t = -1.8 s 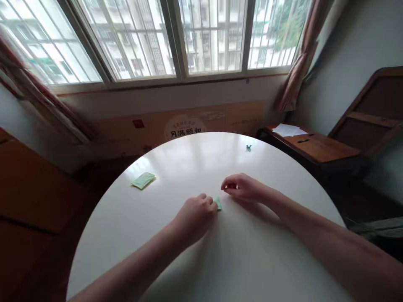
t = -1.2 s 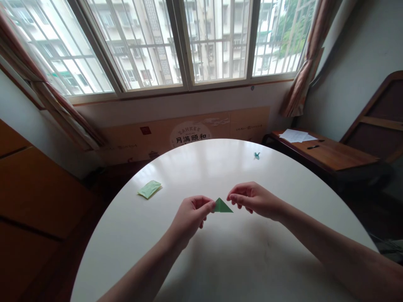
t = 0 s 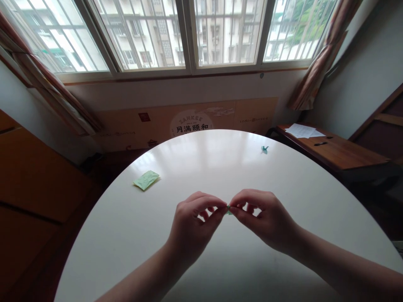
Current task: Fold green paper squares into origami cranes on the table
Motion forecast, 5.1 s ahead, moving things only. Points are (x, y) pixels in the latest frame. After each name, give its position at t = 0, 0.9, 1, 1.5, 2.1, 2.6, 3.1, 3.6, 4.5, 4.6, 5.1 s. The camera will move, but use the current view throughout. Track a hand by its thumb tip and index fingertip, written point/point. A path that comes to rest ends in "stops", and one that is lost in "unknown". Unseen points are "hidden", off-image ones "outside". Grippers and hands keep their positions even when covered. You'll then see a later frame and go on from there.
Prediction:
folded green origami paper: (228, 210) (230, 211) (231, 216) (234, 218) (245, 196) (236, 208) (234, 206) (231, 203) (225, 197) (226, 198) (229, 213)
left hand: (223, 209)/(227, 211) (225, 209)/(229, 214) (227, 211)/(230, 214) (229, 214)/(227, 218) (220, 203)/(218, 207) (232, 209)/(225, 204) (227, 211)/(222, 207) (225, 210)/(220, 205) (222, 196)/(221, 206) (224, 199)/(220, 206) (232, 212)/(228, 213)
right hand: (232, 210)/(229, 213) (234, 213)/(231, 214) (232, 213)/(230, 213) (231, 211)/(232, 216) (243, 185)/(246, 189) (232, 195)/(233, 202) (229, 208)/(225, 204) (231, 205)/(227, 202) (230, 199)/(227, 201) (231, 199)/(228, 201) (230, 211)/(227, 212)

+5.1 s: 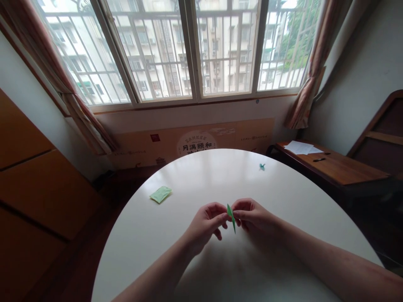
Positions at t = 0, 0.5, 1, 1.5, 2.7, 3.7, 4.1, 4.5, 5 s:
folded green origami paper: (231, 216) (232, 218) (230, 217) (232, 219) (226, 208) (228, 211) (229, 210) (228, 207) (226, 207)
left hand: (233, 214)/(231, 217) (235, 217)/(230, 213) (232, 215)/(230, 214) (234, 216)/(231, 213) (223, 214)/(230, 212) (223, 218)/(233, 213) (226, 223)/(235, 214) (221, 208)/(222, 199) (230, 209)/(230, 217)
right hand: (232, 215)/(230, 217) (232, 215)/(230, 218) (232, 215)/(230, 218) (232, 218)/(231, 221) (232, 210)/(231, 210) (232, 208)/(229, 211) (233, 207)/(232, 211) (234, 204)/(233, 209) (231, 209)/(230, 209)

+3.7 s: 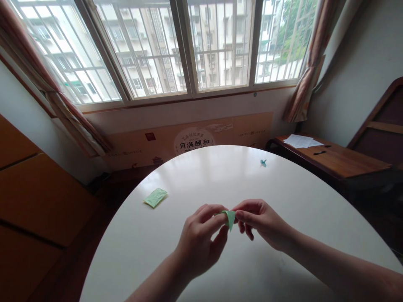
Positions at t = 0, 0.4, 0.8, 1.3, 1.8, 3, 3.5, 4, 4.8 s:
left hand: (225, 227)/(236, 221) (228, 233)/(238, 222) (221, 216)/(223, 205) (232, 216)/(232, 224) (230, 215)/(230, 220) stops
right hand: (235, 215)/(231, 218) (235, 214)/(234, 218) (236, 210)/(235, 215) (233, 216)/(232, 215) (232, 222)/(235, 226) (230, 224)/(231, 228) (230, 229)/(230, 234) (232, 227)/(235, 238) (231, 220)/(230, 223)

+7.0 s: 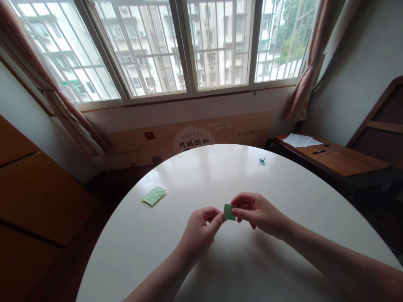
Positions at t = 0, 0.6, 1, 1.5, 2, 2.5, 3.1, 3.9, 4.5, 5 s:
folded green origami paper: (230, 212) (230, 219) (230, 219) (227, 219) (226, 224) (227, 231) (237, 235) (236, 229) stops
left hand: (226, 214)/(226, 224) (224, 218)/(229, 214) (225, 218)/(230, 213) (224, 216)/(227, 213) (228, 216)/(228, 214) (228, 221)/(229, 216) (229, 241)/(242, 250) (230, 244)/(236, 254) (234, 242)/(242, 248) (232, 243)/(242, 248)
right hand: (230, 215)/(229, 211) (229, 219)/(226, 211) (229, 217)/(227, 207) (231, 218)/(229, 215) (236, 222)/(227, 223) (233, 232)/(231, 237) (242, 237)/(242, 239) (240, 229)/(239, 231) (240, 226)/(241, 230) (239, 225)/(241, 231)

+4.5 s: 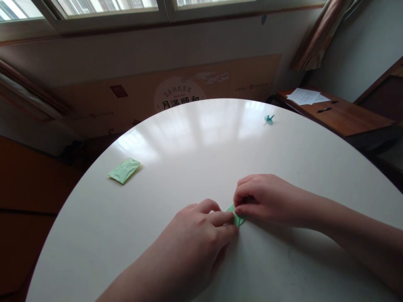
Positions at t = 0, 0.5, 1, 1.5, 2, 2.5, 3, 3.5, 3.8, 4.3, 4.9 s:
left hand: (233, 240)/(244, 244) (230, 239)/(244, 243) (231, 240)/(241, 247) (225, 239)/(235, 246) (223, 241)/(243, 237) (219, 245)/(243, 242) (220, 247)/(243, 238) (220, 248)/(245, 238) (223, 247)/(248, 235) (230, 254)/(242, 264) (233, 224)/(235, 227)
right hand: (239, 209)/(240, 214) (239, 208)/(241, 215) (239, 208)/(241, 215) (238, 208)/(243, 216) (238, 207)/(243, 215) (238, 210)/(242, 216) (245, 200)/(250, 196) (242, 207)/(246, 200) (244, 208)/(247, 201) (241, 203)/(237, 209) (241, 207)/(238, 213)

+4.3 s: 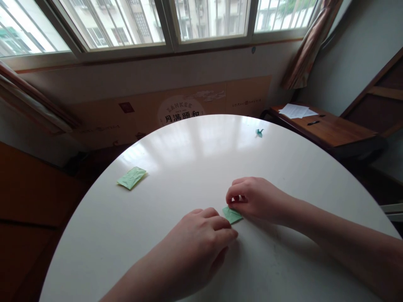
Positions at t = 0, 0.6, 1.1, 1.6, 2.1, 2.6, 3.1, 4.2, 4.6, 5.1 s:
left hand: (223, 243)/(233, 251) (226, 220)/(229, 223) (221, 221)/(227, 220) (224, 223)/(227, 218) (228, 222)/(229, 220) (226, 218)/(229, 221) (225, 229)/(236, 233) (226, 234)/(238, 230) (225, 241)/(238, 233) (228, 240)/(237, 239)
right hand: (233, 203)/(231, 209) (234, 205)/(231, 211) (240, 221)/(243, 220) (239, 217)/(242, 221) (237, 218)/(241, 221) (236, 219)/(240, 221) (240, 213)/(243, 222) (240, 207)/(236, 214) (236, 216)/(224, 204) (242, 200)/(230, 199)

